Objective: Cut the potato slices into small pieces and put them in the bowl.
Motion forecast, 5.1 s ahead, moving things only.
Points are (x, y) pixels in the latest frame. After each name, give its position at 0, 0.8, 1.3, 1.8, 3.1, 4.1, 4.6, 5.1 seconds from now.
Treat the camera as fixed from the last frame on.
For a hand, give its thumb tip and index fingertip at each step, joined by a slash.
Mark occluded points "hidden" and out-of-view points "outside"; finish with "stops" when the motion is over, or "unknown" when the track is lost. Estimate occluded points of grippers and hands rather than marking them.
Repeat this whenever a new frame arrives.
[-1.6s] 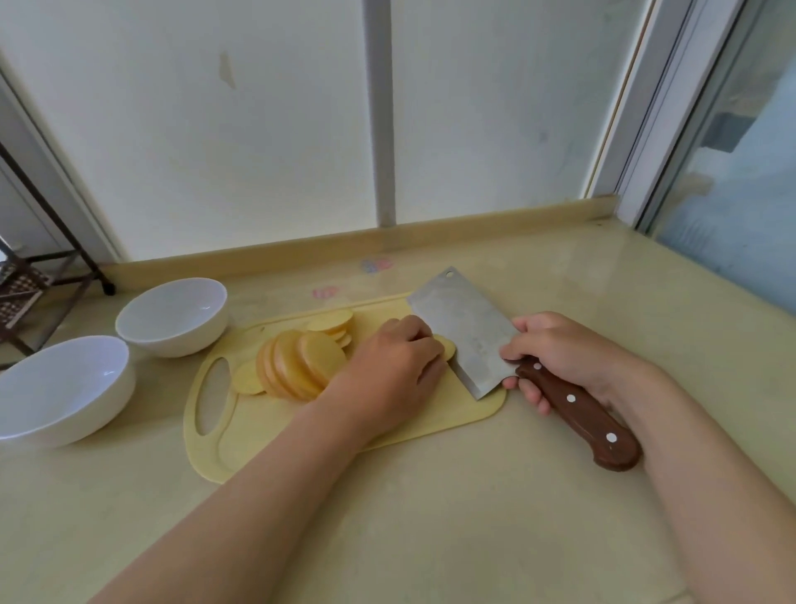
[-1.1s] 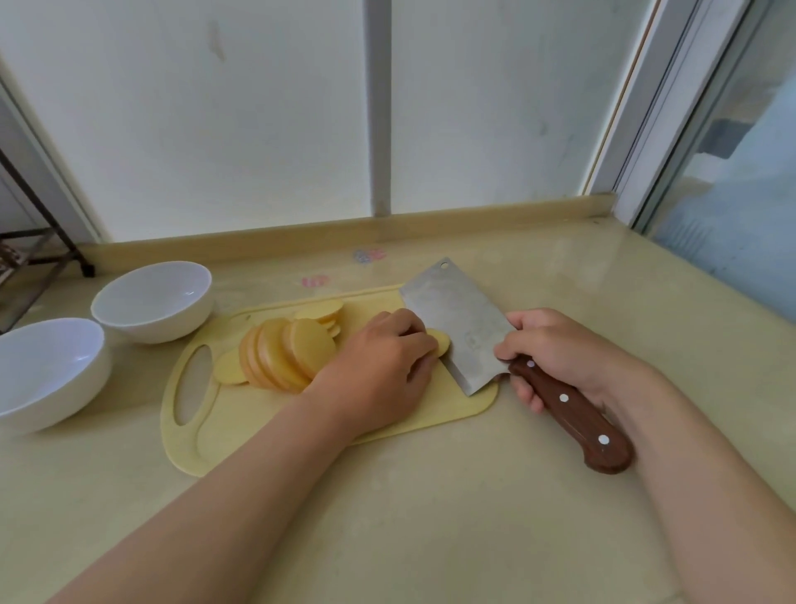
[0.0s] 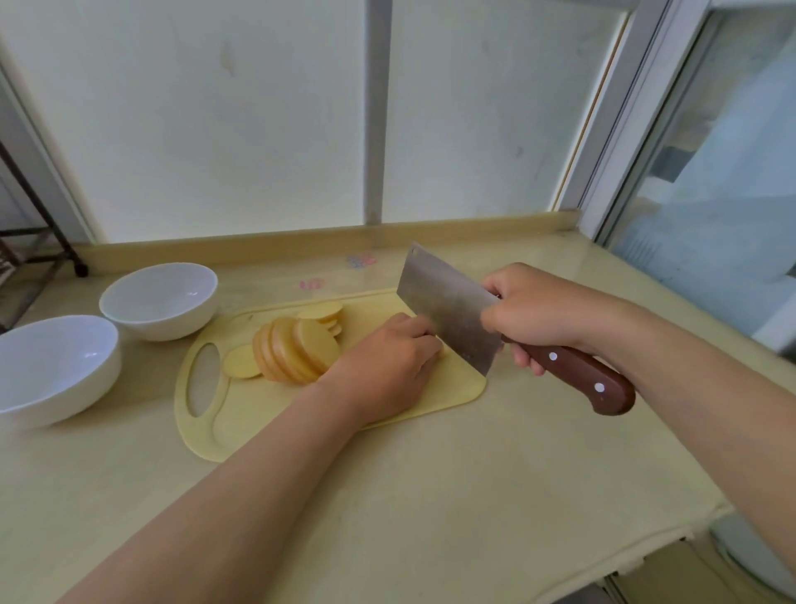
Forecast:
cleaver with brown wooden handle: (463, 315) (431, 309) (455, 313) (453, 321) (477, 298) (449, 311) (475, 332) (474, 322)
left hand: (434, 351)/(432, 361) (438, 354)/(441, 355) (431, 352)/(433, 357) (427, 354)/(434, 353) (411, 357)/(421, 356) (423, 356)/(434, 344) stops
right hand: (499, 318)/(482, 325) (462, 322)/(461, 321) (492, 322)/(480, 317) (493, 330)/(477, 318) (514, 311)/(490, 298) (485, 319)/(458, 299) (509, 344)/(480, 306) (507, 334)/(478, 299)

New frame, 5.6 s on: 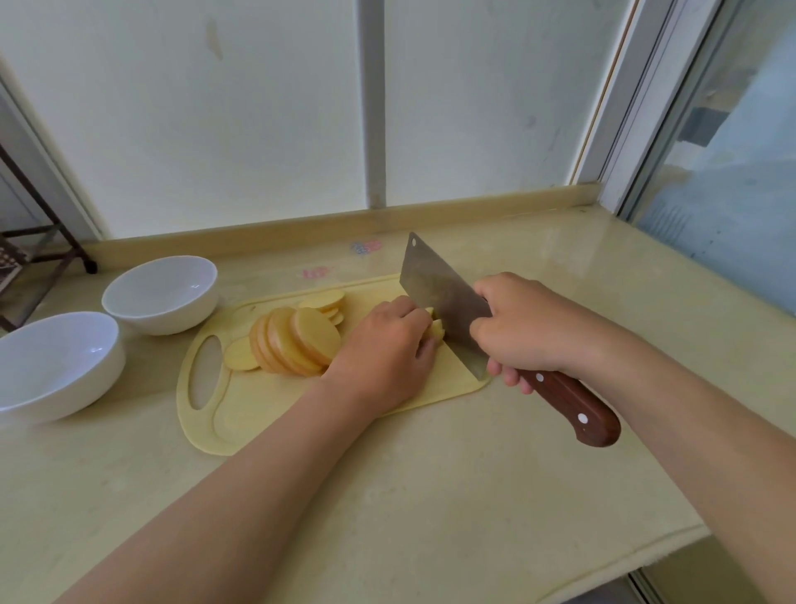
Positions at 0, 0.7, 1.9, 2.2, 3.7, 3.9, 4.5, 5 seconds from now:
cleaver with brown wooden handle: (454, 308) (449, 303) (445, 290) (441, 300) (466, 309) (512, 296) (472, 351) (462, 352)
left hand: (434, 334)/(424, 334) (430, 331)/(430, 333) (411, 328)/(415, 337) (406, 332)/(412, 338) (401, 330)/(408, 343) (402, 324)/(407, 335) (435, 322)/(430, 316) (437, 324)/(433, 330)
right hand: (486, 325)/(459, 290) (486, 318)/(460, 280) (486, 308)/(463, 301) (479, 320)/(459, 301) (506, 314)/(484, 313) (539, 319)/(517, 314) (492, 378)/(488, 374) (480, 375)/(483, 370)

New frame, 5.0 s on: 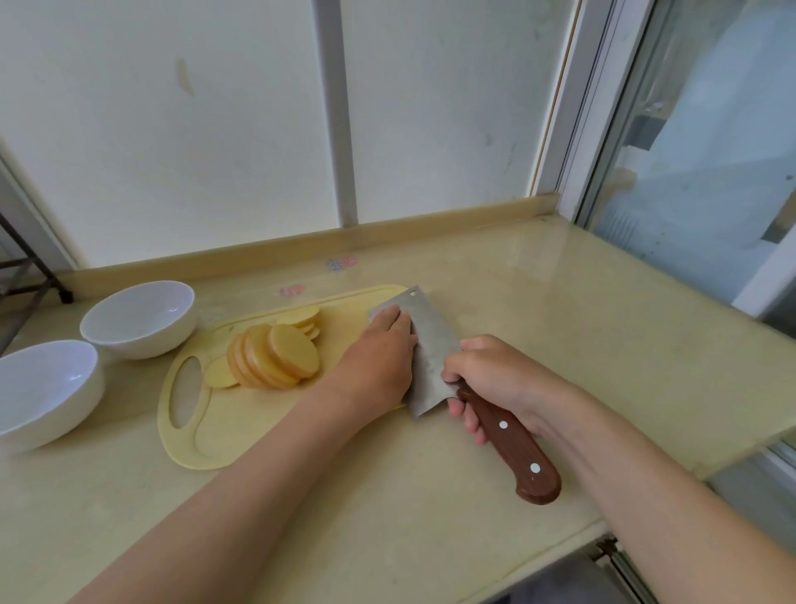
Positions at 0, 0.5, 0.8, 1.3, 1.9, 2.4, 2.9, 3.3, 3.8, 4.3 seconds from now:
cleaver with brown wooden handle: (430, 356) (436, 359) (436, 365) (437, 359) (453, 358) (455, 355) (305, 293) (151, 315) (316, 286) (445, 358)
small batch of cut potato: (400, 336) (394, 341) (390, 344) hidden hidden hidden hidden hidden hidden (148, 326)
left hand: (408, 333)/(405, 339) (391, 333)/(399, 344) (374, 313)/(389, 303) (416, 326)/(417, 351) (428, 333)/(429, 341) (428, 342)/(435, 357) (283, 285)/(291, 295) (120, 310)/(154, 313) (159, 258)/(186, 248) (365, 364)/(370, 375)
right hand: (449, 377)/(451, 372) (456, 381)/(458, 378) (463, 393)/(455, 400) (452, 399)/(445, 413) (469, 394)/(455, 401) (463, 386)/(457, 388) (315, 318)/(308, 327) (179, 330)/(172, 334) (352, 303)/(353, 312) (472, 385)/(470, 390)

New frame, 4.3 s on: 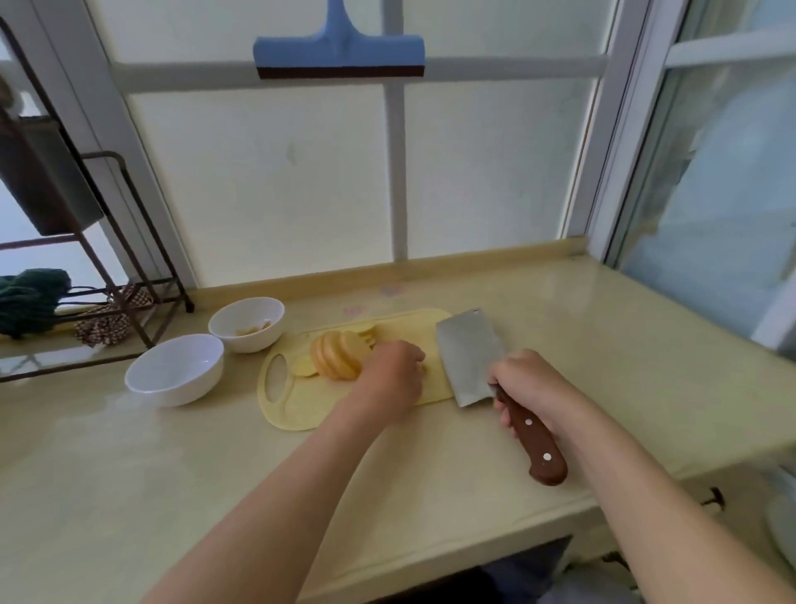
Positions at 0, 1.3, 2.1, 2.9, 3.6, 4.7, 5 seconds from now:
cleaver with brown wooden handle: (475, 362) (457, 368) (459, 366) (461, 365) (483, 354) (452, 327) (449, 328)
small stack of potato slices: (356, 349) (356, 349) (356, 349) (377, 337) hidden (443, 348) (443, 354)
left hand: (411, 366)/(414, 375) (266, 271)/(279, 275) (364, 338)/(353, 312) (399, 349)/(368, 320) (451, 346)/(414, 344) (443, 367)/(445, 362) (444, 366)/(440, 368)
right hand: (497, 386)/(495, 389) (483, 393)/(486, 390) (482, 392)/(484, 391) (484, 389)/(486, 390) (502, 372)/(499, 369) (477, 338)/(476, 338) (475, 337)/(476, 338)

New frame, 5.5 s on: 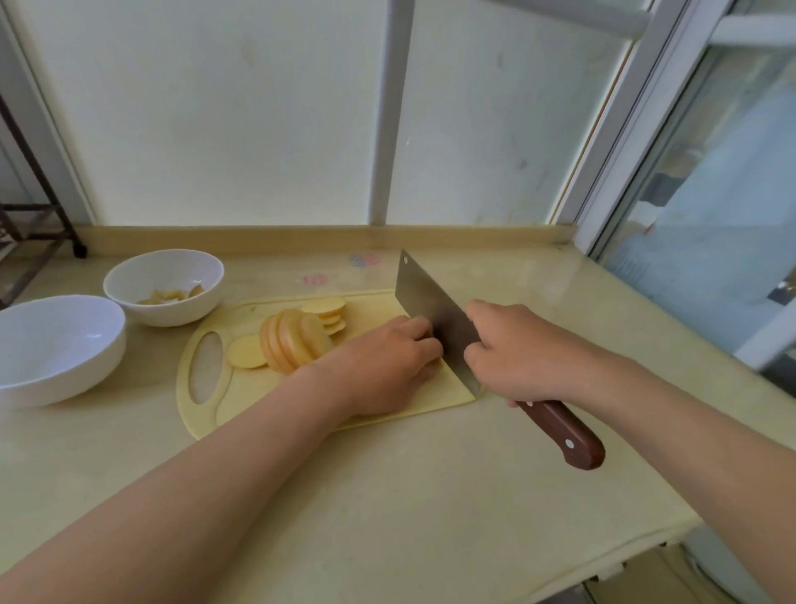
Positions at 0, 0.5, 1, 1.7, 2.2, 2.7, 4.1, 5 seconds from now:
cleaver with brown wooden handle: (446, 325) (443, 307) (455, 315) (425, 302) (448, 317) (431, 314) (458, 335) (493, 321)
left hand: (436, 362)/(434, 357) (443, 344)/(427, 344) (444, 346)/(428, 346) (437, 340)/(419, 355) (428, 348)/(418, 353) (433, 344)/(422, 355) (411, 345)/(413, 351) (408, 346)/(404, 355)
right hand: (473, 341)/(479, 346) (479, 320)/(471, 321) (492, 322)/(504, 328) (459, 314)/(464, 316) (485, 327)/(492, 331) (469, 330)/(477, 333) (498, 341)/(506, 348) (532, 341)/(516, 342)

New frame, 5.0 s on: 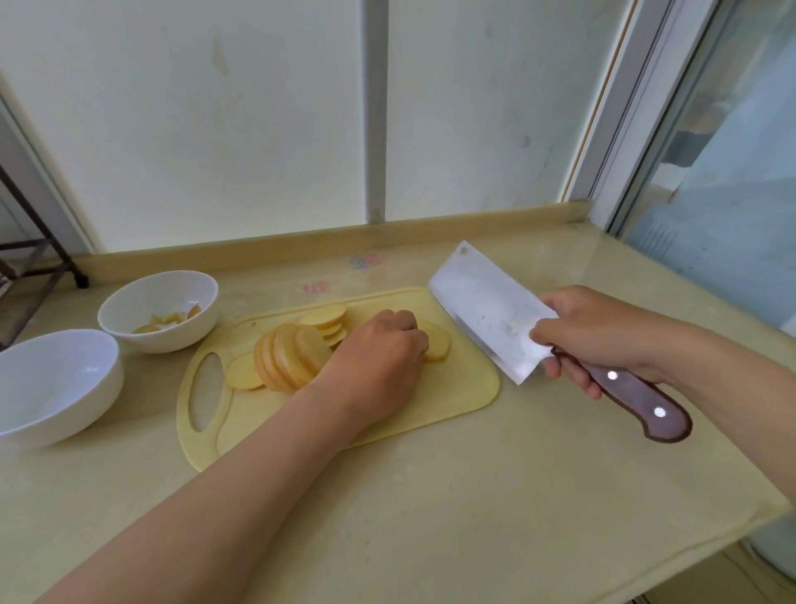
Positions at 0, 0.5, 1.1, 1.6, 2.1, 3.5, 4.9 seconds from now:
cleaver with brown wooden handle: (502, 318) (483, 334) (480, 346) (461, 339) (479, 336) (459, 319) (442, 312)
small stack of potato slices: (430, 340) (431, 339) (436, 338) (430, 331) (441, 339) (427, 345) (420, 353)
left hand: (414, 351)/(410, 361) (417, 352)/(427, 329) (433, 349)/(432, 315) (434, 345)/(416, 330) (438, 347)/(441, 330) (422, 355)/(414, 363) (412, 353)/(404, 367)
right hand: (547, 336)/(529, 338) (520, 353)/(508, 354) (513, 366)/(504, 366) (493, 346)/(478, 351) (512, 341)/(498, 346) (501, 327)/(496, 333) (483, 328)/(473, 324)

